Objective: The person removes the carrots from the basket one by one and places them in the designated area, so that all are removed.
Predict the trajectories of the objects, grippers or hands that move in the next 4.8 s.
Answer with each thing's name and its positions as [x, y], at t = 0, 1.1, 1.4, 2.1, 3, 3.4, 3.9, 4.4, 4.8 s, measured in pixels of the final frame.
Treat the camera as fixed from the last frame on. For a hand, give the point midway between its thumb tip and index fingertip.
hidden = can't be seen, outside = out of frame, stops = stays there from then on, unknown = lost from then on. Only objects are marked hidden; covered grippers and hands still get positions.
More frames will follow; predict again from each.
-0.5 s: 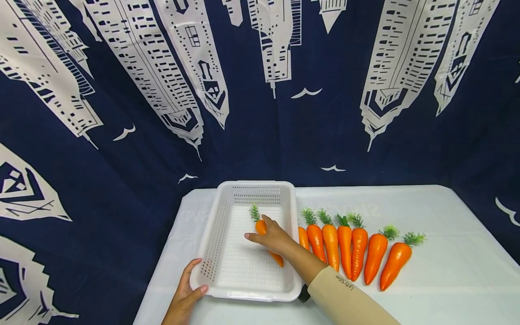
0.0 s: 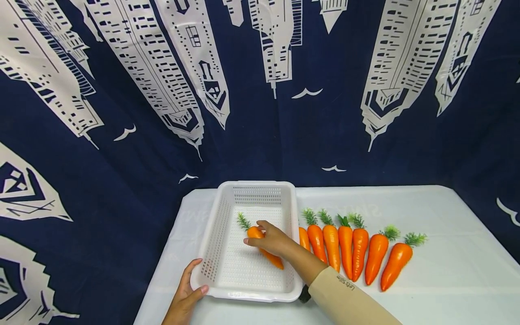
orange toy carrot with green top: [265, 246] [251, 276] [252, 282] [253, 283] [250, 282] [250, 282] [250, 276] [250, 263] [250, 252]
right hand: [256, 231] [247, 262] [247, 271] [248, 280] [248, 281] [248, 280] [247, 275] [247, 259] [249, 245]

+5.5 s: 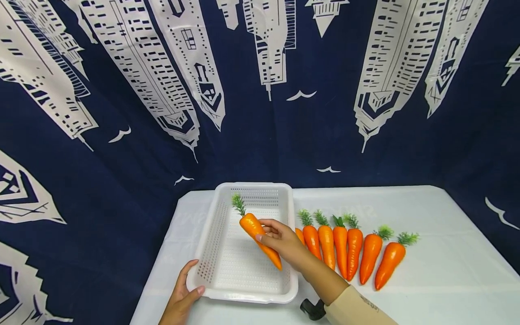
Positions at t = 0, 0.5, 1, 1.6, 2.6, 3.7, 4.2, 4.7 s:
orange toy carrot with green top: [261, 239] [271, 242] [286, 245] [309, 242] [358, 246] [404, 264] [412, 272] [401, 269]
right hand: [261, 229] [271, 232] [288, 231] [312, 226] [363, 231] [414, 249] [427, 263] [420, 268]

